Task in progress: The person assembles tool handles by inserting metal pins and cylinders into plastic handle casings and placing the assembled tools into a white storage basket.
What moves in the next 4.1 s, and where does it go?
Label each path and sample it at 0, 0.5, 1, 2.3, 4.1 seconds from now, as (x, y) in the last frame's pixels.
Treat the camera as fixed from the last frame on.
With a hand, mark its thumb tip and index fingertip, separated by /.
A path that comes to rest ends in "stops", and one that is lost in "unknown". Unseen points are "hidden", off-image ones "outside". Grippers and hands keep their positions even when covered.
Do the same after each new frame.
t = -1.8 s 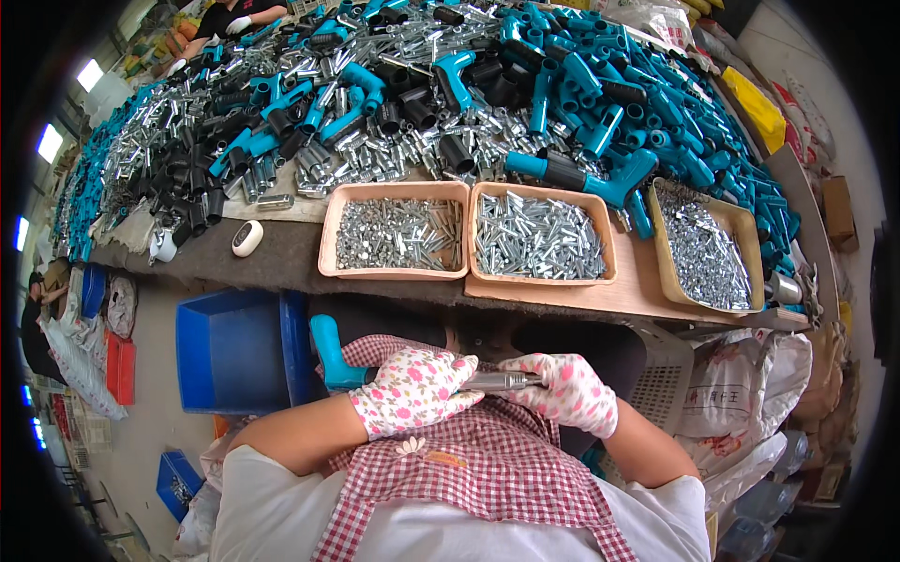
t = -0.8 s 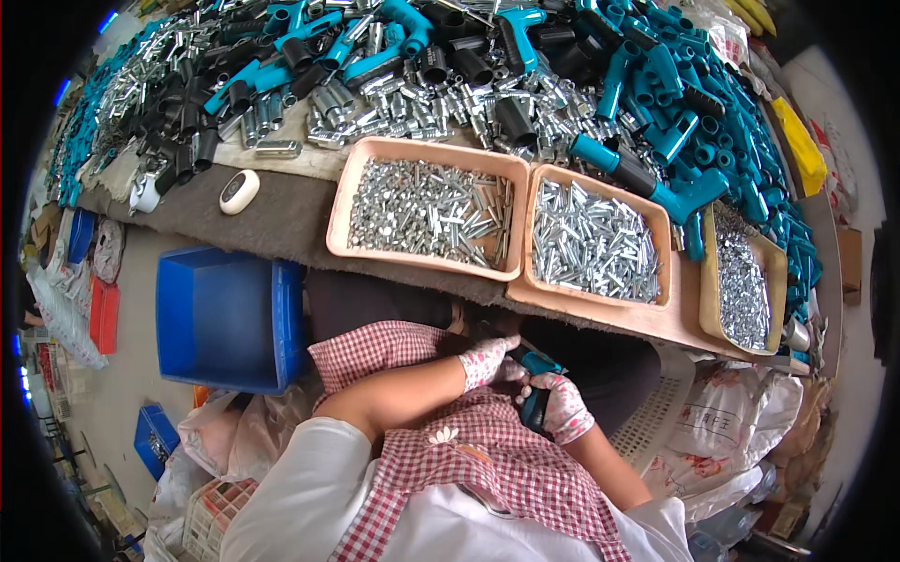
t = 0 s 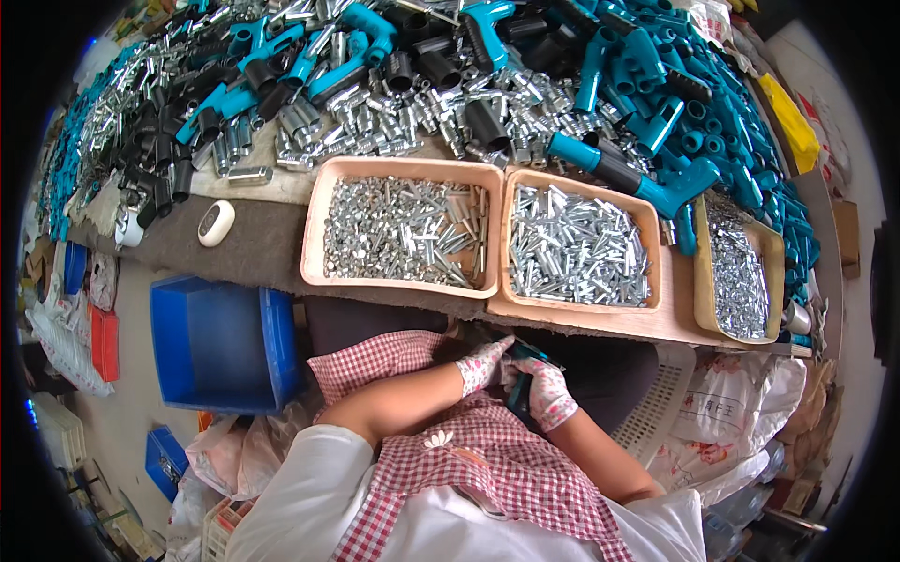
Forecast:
assembled teal and black pistol-grip tool: (523, 371) hidden hidden (647, 428) (588, 468)
left hand: (502, 334)/(516, 345) (496, 367)/(491, 360) (471, 371)/(477, 379) (710, 401)/(699, 387) (609, 422)/(606, 401)
right hand: (515, 359)/(506, 355) (470, 326)/(469, 317) (488, 367)/(482, 352) (597, 475)/(608, 450) (563, 489)/(569, 496)

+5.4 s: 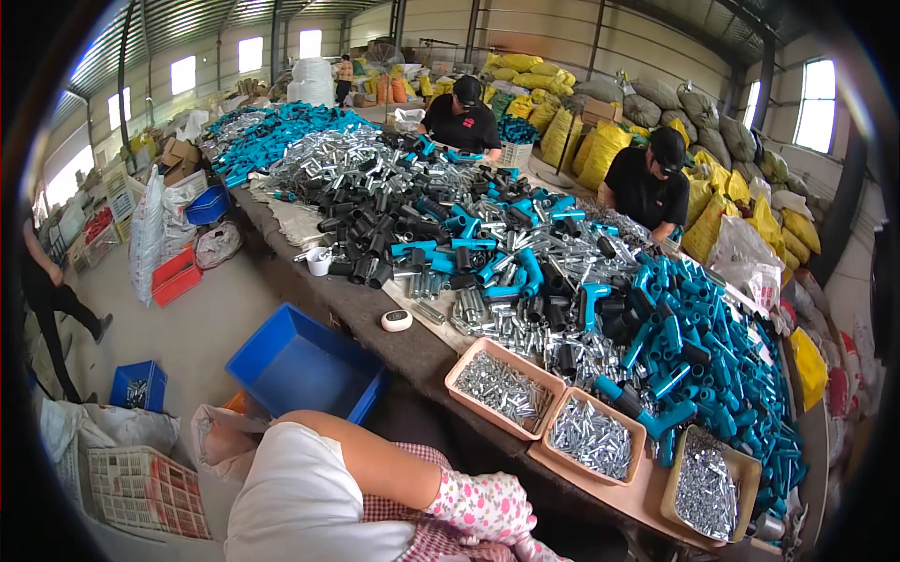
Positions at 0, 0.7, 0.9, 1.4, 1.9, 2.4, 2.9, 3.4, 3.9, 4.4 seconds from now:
left hand: (505, 533)/(504, 522) (537, 529)/(538, 506) (535, 524)/(538, 506) (523, 458)/(563, 446) (518, 353)/(587, 358) (497, 400)/(582, 363) (576, 347)/(569, 323) (524, 280)/(504, 260) (522, 303)/(515, 292) (541, 403)/(561, 388)
right hand: (448, 495)/(470, 428) (535, 495)/(590, 433) (525, 498)/(585, 431) (514, 463)/(587, 405) (487, 466)/(511, 409) (484, 469)/(482, 450) (521, 483)/(541, 409) (553, 464)/(546, 423) (547, 450)/(542, 419) (562, 418)/(586, 383)

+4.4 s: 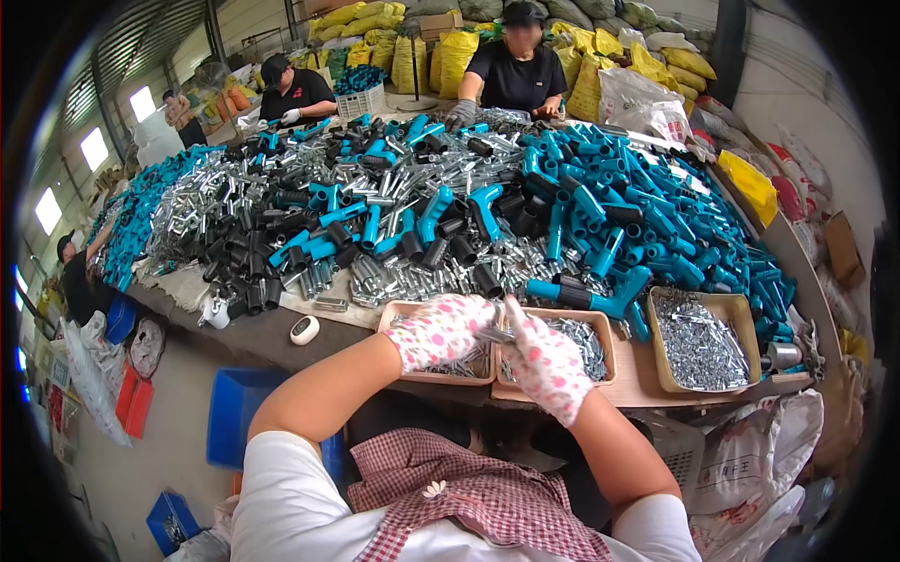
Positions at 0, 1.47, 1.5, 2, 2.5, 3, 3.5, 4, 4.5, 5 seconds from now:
slotted metal tube: (495, 334) (500, 392) (496, 392) (553, 323) (555, 319) (545, 340) (542, 336) (543, 347) (553, 377) (500, 387)
short metal cylinder: hidden (473, 364) (469, 364) (357, 422) hidden hidden hidden hidden hidden hidden
left hand: (479, 342)/(493, 315) (481, 374)/(485, 318) (484, 380)/(485, 321) (336, 408)/(346, 402) (399, 376)/(408, 374) (447, 319)/(453, 317) (401, 375)/(402, 367) (397, 298)/(382, 282) (400, 227)/(395, 226) (407, 324)/(415, 305)
right hand: (508, 348)/(515, 301) (526, 425)/(482, 426) (525, 426)/(481, 427) (564, 335)/(548, 331) (563, 324)/(551, 325) (554, 352)/(547, 349) (551, 350)/(542, 342) (548, 364)/(541, 347) (562, 390)/(550, 371) (509, 402)/(499, 392)

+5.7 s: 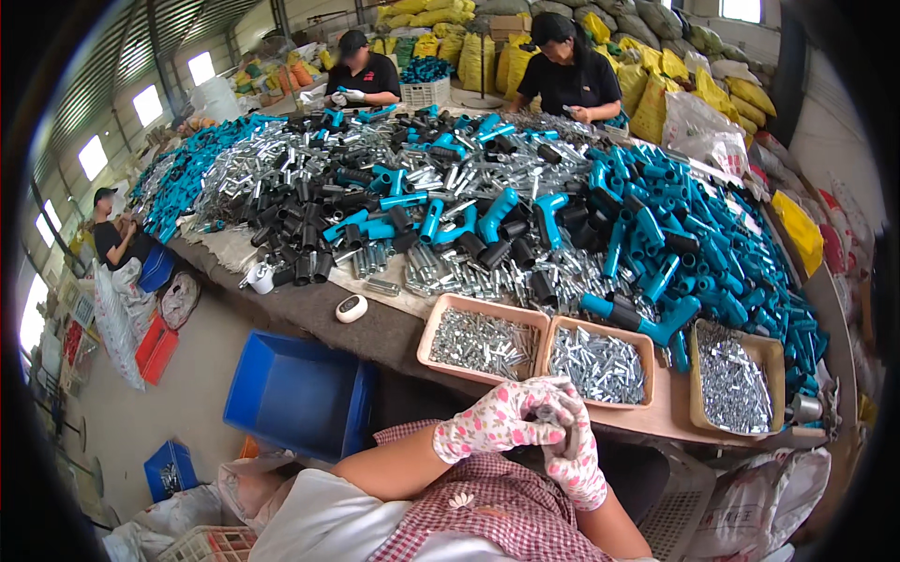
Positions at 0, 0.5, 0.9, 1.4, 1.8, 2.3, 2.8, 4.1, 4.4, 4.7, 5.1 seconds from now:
slotted metal tube: (546, 416) (555, 427) (580, 413) (578, 409) (559, 430) (522, 458) (505, 443) (499, 432) (517, 416) (501, 416) (525, 413)
small metal end piece: hidden hidden hidden (495, 350) (517, 418) (502, 454) (483, 434) (477, 420) (497, 404) (478, 403) (505, 399)
thin metal rod: hidden hidden hidden hidden hidden hidden hidden hidden (341, 390) (364, 376) (459, 375)
left hand: (556, 437)/(568, 418) (542, 365)/(535, 365) (508, 279)/(496, 269) (507, 360)/(509, 328) (522, 438)/(539, 417) (506, 473)/(500, 456) (348, 341)/(355, 346) (359, 386)/(359, 387) (326, 372)/(316, 360) (342, 347)/(340, 342) (438, 346)/(437, 337)
right hand: (550, 470)/(567, 384) (556, 454)/(566, 412) (585, 430)/(590, 403) (586, 423)/(594, 402) (561, 442)/(567, 404) (526, 475)/(514, 443) (507, 459)/(514, 438) (502, 447)/(504, 427) (519, 430)/(521, 408) (504, 427)/(508, 405) (530, 426)/(531, 410)

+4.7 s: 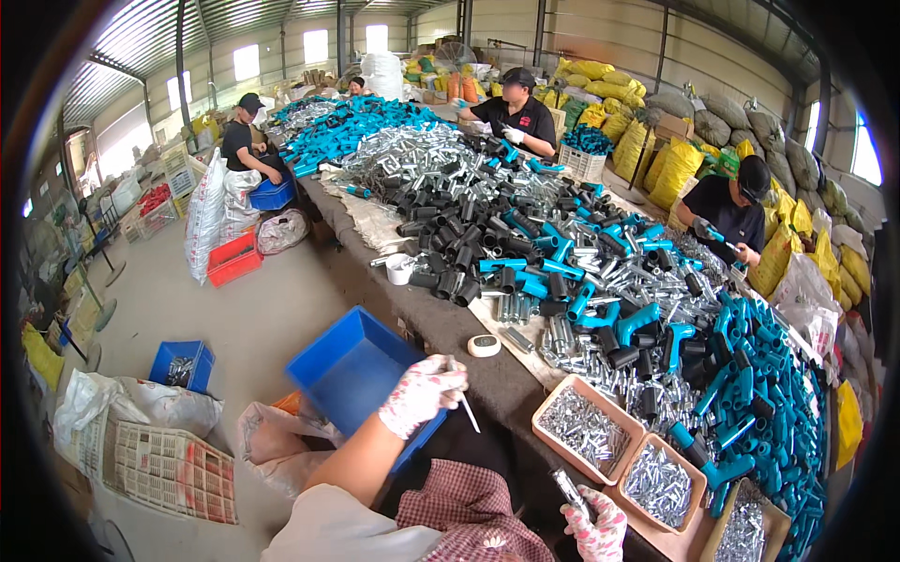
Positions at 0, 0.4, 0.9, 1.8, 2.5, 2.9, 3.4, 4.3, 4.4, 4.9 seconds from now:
slotted metal tube: (572, 496) (591, 502) (602, 506) (602, 509) (607, 518) (601, 518) (604, 523) (649, 545) stops
small metal end piece: (560, 478) (582, 483) (590, 487) (583, 479) (583, 488) (584, 485) (592, 499) (646, 519) (643, 522) (642, 513)
thin metal rod: (467, 409) (558, 448) (555, 430) (570, 465) (570, 475) hidden hidden hidden hidden hidden
left hand: (461, 375)/(459, 369) (554, 416)/(555, 407) (556, 412)/(555, 397) (579, 456)/(584, 458) (579, 465)/(582, 478) (579, 467)/(585, 470) (595, 482)/(602, 485) (710, 404)/(702, 370) (702, 413)/(705, 366) (626, 460)/(643, 447)
right hand: (573, 506)/(581, 489) (591, 514)/(597, 501) (605, 519)/(610, 512) (600, 522)/(616, 507) (604, 529)/(623, 511) (598, 530)/(615, 513) (588, 537)/(613, 515) (636, 549)/(652, 537) (634, 550)/(651, 537) (639, 545)/(653, 530)

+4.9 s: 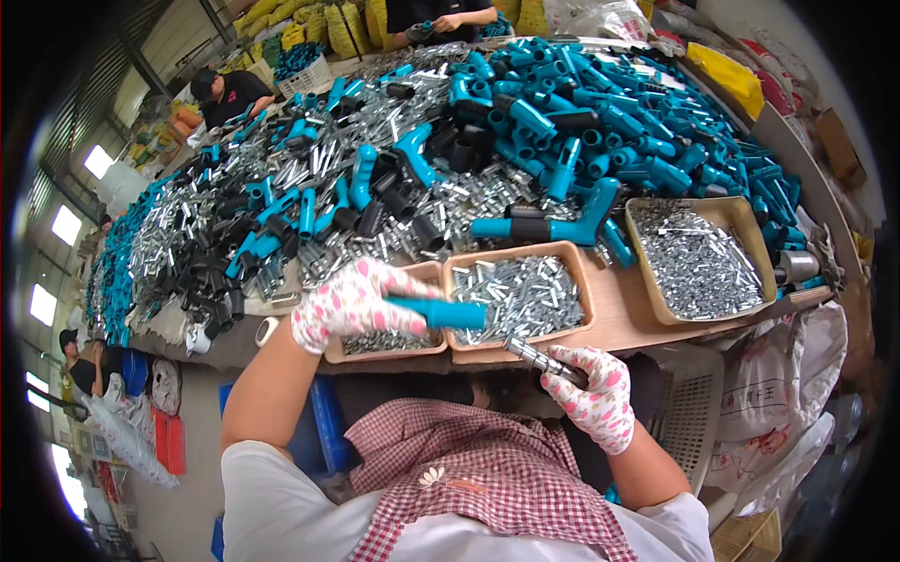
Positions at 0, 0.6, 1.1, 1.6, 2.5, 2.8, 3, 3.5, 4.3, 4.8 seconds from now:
slotted metal tube: (554, 367) (488, 424) (488, 425) (481, 433) hidden hidden hidden hidden hidden hidden
teal plastic sleeve casing: (436, 313) (425, 419) (433, 419) (423, 426) (451, 393) (449, 394) (451, 392) (457, 388) (467, 400) (452, 426)
small metal pin: hidden hidden hidden hidden hidden hidden (392, 305) (414, 383) hidden hidden
left hand: (419, 330)/(435, 295) (393, 367)/(414, 404) (415, 361)/(418, 410) (405, 368)/(412, 419) (396, 331)/(395, 316) (396, 321)/(396, 317) (394, 315)/(398, 305) (412, 391)/(413, 376) (445, 413)/(449, 395) (442, 447)/(456, 402)
right hand: (548, 381)/(554, 351) (481, 440)/(479, 407) (463, 448)/(466, 402) (459, 462)/(457, 419) (467, 418)/(470, 380) (463, 420)/(472, 377) (463, 417)/(473, 375) (459, 411)/(471, 373) (463, 421)/(473, 380) (472, 447)/(462, 402)

